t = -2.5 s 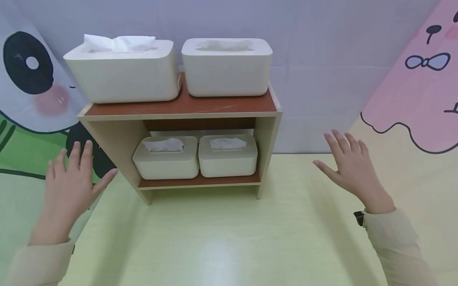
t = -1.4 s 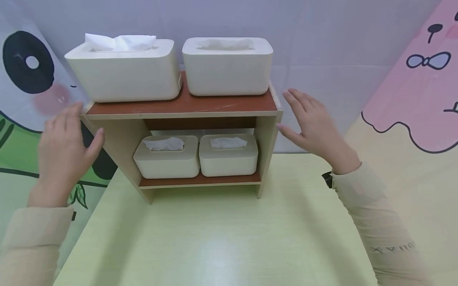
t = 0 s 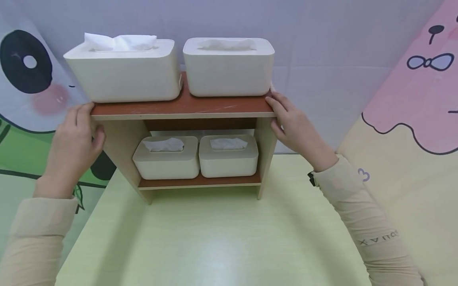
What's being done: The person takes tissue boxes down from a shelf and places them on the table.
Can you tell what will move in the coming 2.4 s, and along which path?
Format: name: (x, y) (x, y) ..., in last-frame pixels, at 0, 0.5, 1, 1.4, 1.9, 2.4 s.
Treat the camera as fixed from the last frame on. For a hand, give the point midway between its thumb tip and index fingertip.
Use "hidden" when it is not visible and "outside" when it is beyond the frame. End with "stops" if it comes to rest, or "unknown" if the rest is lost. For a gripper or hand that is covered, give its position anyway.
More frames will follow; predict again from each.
small wooden shelf with red-brown boards: (189, 125) (189, 124) (190, 125) (199, 131) (209, 130) (217, 126)
left hand: (91, 114) (90, 115) (91, 115) (97, 122) (109, 121) (121, 114)
right hand: (263, 107) (263, 109) (264, 109) (274, 112) (286, 111) (293, 109)

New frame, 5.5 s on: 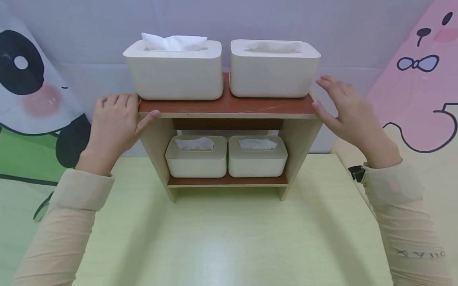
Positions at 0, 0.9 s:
right hand: (308, 94) (292, 43)

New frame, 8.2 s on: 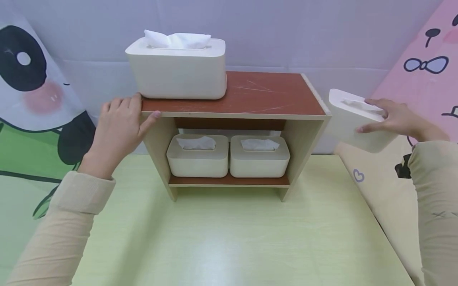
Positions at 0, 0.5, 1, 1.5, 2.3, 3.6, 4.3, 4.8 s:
cream plastic tissue box: (361, 120) (345, 143) (337, 156) (331, 165) (326, 175) (322, 180) (323, 177) (324, 176)
right hand: (355, 112) (342, 135) (333, 150) (326, 162) (321, 170) (319, 179) (327, 176) (330, 176)

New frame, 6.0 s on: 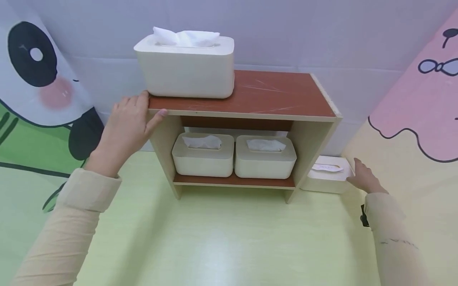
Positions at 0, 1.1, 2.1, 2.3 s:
right hand: (344, 168) (354, 128) (345, 88) (335, 80)

